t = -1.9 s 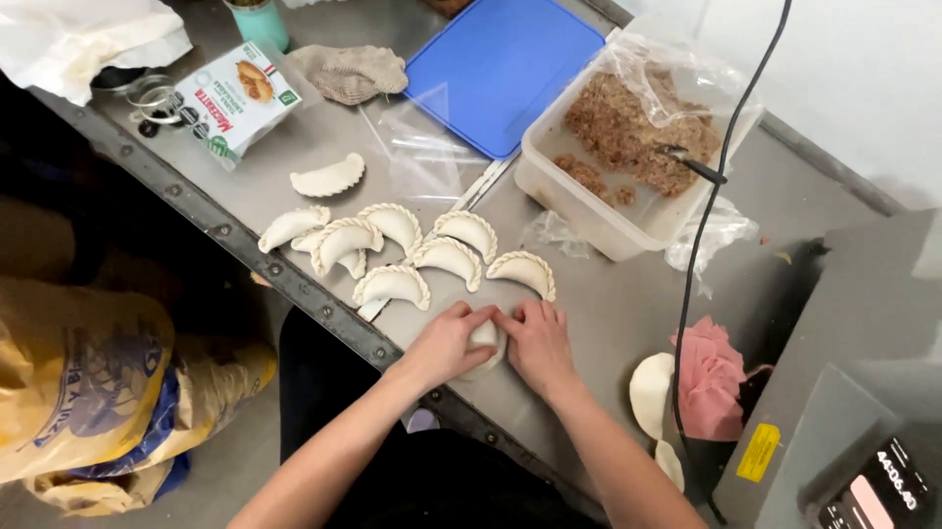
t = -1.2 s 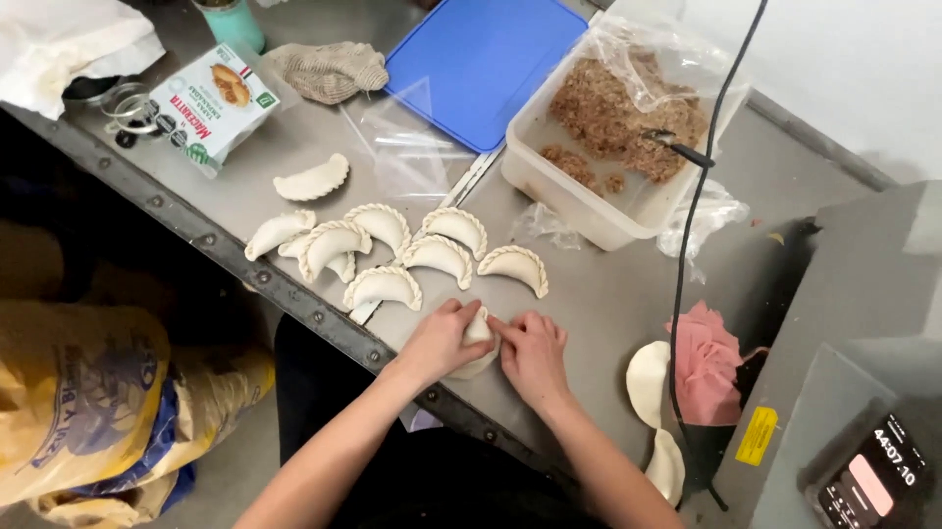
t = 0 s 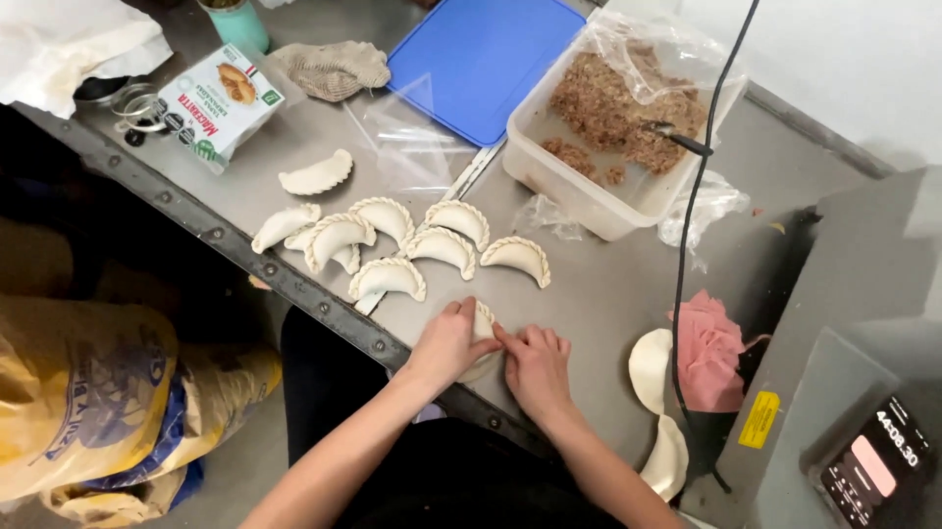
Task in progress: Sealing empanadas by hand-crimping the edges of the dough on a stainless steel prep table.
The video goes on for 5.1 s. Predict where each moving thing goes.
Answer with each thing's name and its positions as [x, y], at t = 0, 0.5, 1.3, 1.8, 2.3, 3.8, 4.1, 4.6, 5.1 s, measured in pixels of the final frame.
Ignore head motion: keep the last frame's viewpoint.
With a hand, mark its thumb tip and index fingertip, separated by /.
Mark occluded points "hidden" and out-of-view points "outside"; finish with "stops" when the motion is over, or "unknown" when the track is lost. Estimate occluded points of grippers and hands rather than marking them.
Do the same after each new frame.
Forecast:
white dough empanada: [480, 335] [479, 334] [478, 337] [478, 338] [453, 315] [460, 324] [458, 324] [460, 328] [463, 334]
left hand: [499, 348]/[470, 303] [495, 350]/[467, 300] [494, 352]/[466, 302] [491, 353]/[467, 303] [445, 312]/[428, 298] [459, 341]/[435, 308] [465, 340]/[452, 301] [465, 344]/[446, 305] [472, 352]/[462, 315]
right hand: [509, 356]/[495, 335] [506, 354]/[495, 338] [499, 369]/[494, 349] [504, 385]/[490, 359] [508, 340]/[500, 325] [489, 322]/[477, 308] [489, 332]/[476, 323] [485, 329]/[480, 320] [484, 342]/[478, 327]

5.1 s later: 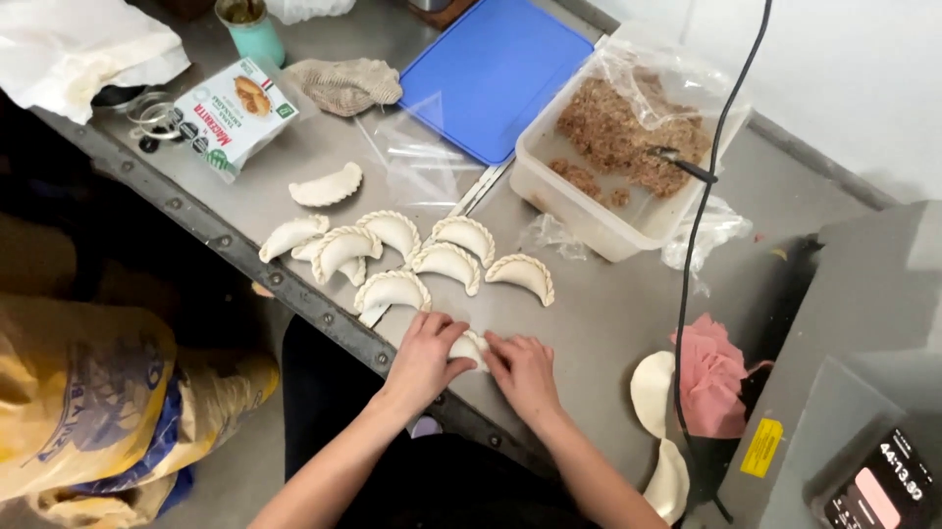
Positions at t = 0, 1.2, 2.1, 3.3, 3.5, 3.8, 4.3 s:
white dough empanada: [467, 347] [466, 348] [464, 347] [368, 257] stops
white dough empanada: [652, 392] [652, 392] [652, 392] [568, 308] [495, 336] [494, 336] [487, 346]
left hand: [474, 365]/[466, 327] [471, 366]/[465, 321] [472, 375]/[464, 326] [449, 303]/[428, 274] [486, 339]/[458, 344] [496, 338]/[485, 288] [493, 351]/[488, 323]
right hand: [486, 356]/[481, 340] [494, 373]/[488, 358] [474, 366]/[493, 352] [590, 318]/[593, 317] [524, 345]/[522, 344] [502, 358]/[500, 358] [497, 320]/[495, 307]

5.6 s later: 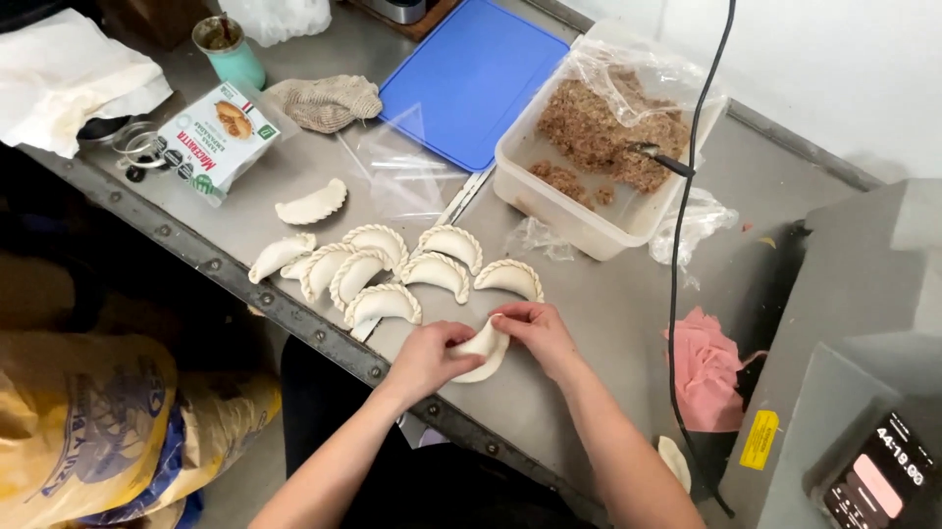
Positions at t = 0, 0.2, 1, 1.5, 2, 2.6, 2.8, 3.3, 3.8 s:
left hand: [485, 363]/[477, 339] [478, 358]/[467, 334] [489, 360]/[475, 325] [501, 376]/[472, 346] [484, 367]/[473, 327] [481, 355]/[465, 319] [482, 355]/[464, 315] stops
right hand: [491, 319]/[491, 312] [480, 310]/[482, 308] [485, 333]/[481, 325] [494, 342]/[492, 331] [502, 361]/[485, 349] [489, 336]/[480, 328] [500, 357]/[483, 342] [496, 355]/[484, 344] [495, 356]/[491, 347]

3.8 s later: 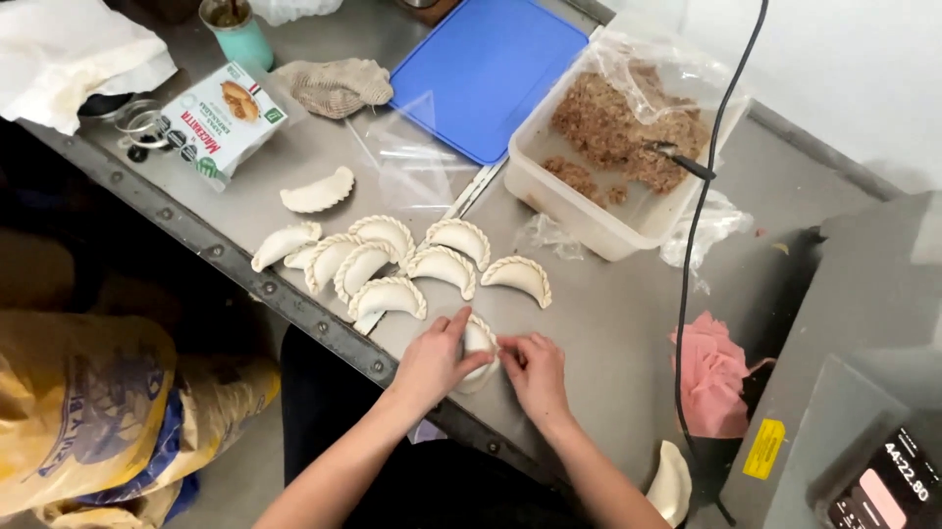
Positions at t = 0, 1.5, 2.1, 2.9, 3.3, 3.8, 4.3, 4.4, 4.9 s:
white dough empanada: [478, 350] [466, 334] [468, 331] [467, 341] [469, 350] stops
left hand: [489, 354]/[467, 304] [467, 340]/[448, 312] [469, 345]/[443, 317] [475, 355]/[454, 318] [473, 360]/[458, 325] stops
right hand: [501, 351]/[498, 341] [484, 323]/[476, 314] [490, 334]/[481, 318] [491, 337]/[483, 328] [499, 350]/[487, 338] [502, 371]/[484, 356] [498, 366]/[486, 356] [503, 371]/[487, 359] [488, 371]/[486, 363]

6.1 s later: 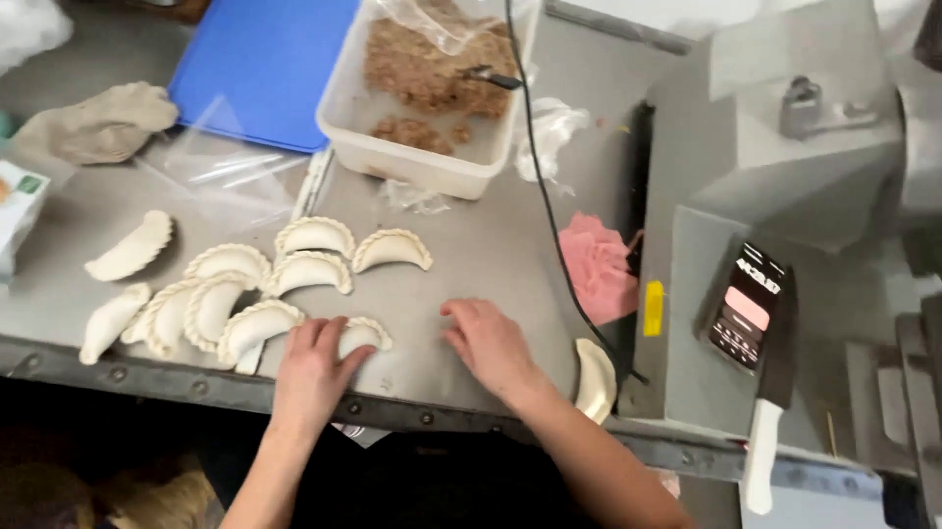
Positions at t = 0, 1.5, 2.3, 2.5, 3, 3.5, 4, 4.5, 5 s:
white dough empanada: [362, 334] [310, 324] stops
white dough empanada: [595, 381] [394, 345] [396, 350] [395, 349] [395, 350] [395, 350] [395, 351] [393, 346] [392, 338]
left hand: [368, 351]/[340, 322] [403, 342]/[380, 314] [406, 343]/[391, 315] [406, 342]/[389, 313] [404, 341]/[388, 314] [404, 343]/[387, 314] [405, 344]/[385, 313] [405, 343]/[376, 317] [399, 340]/[376, 309]
right hand: [449, 337]/[448, 316] [385, 305]/[382, 303] [403, 317]/[398, 314] [419, 329]/[403, 325] [425, 332]/[408, 325] [418, 333]/[411, 329] [419, 343]/[418, 332] [439, 343]/[420, 333] [405, 313]/[400, 309]

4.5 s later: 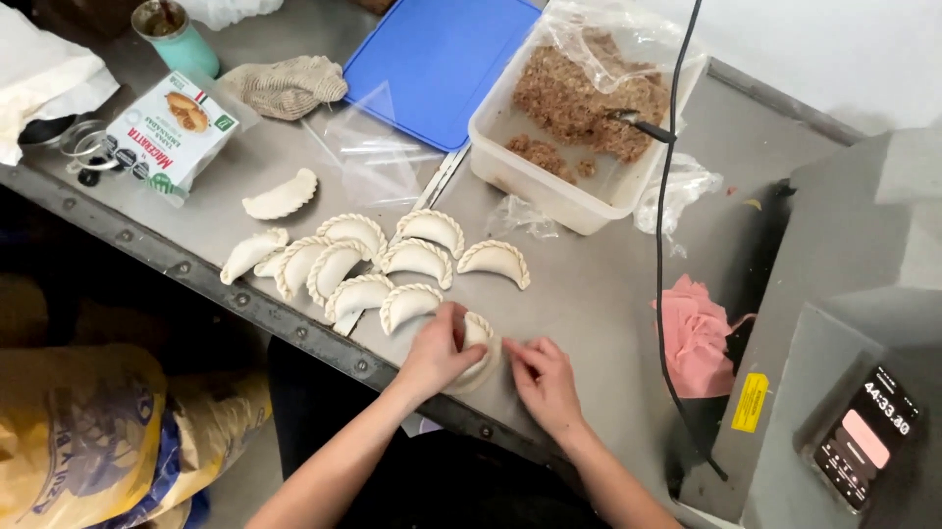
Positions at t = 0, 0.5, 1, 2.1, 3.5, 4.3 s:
white dough empanada: [475, 350] [478, 342] [478, 335] [476, 346] [498, 346] [496, 347]
left hand: [485, 350]/[464, 317] [484, 347]/[469, 310] [483, 347]/[467, 308] [484, 351]/[464, 307] [489, 361]/[490, 325] [486, 360]/[488, 318]
right hand: [517, 360]/[501, 345] [492, 321]/[488, 317] [495, 337]/[494, 322] [498, 366]/[499, 342] [516, 343]/[509, 334] [524, 370]/[506, 351]

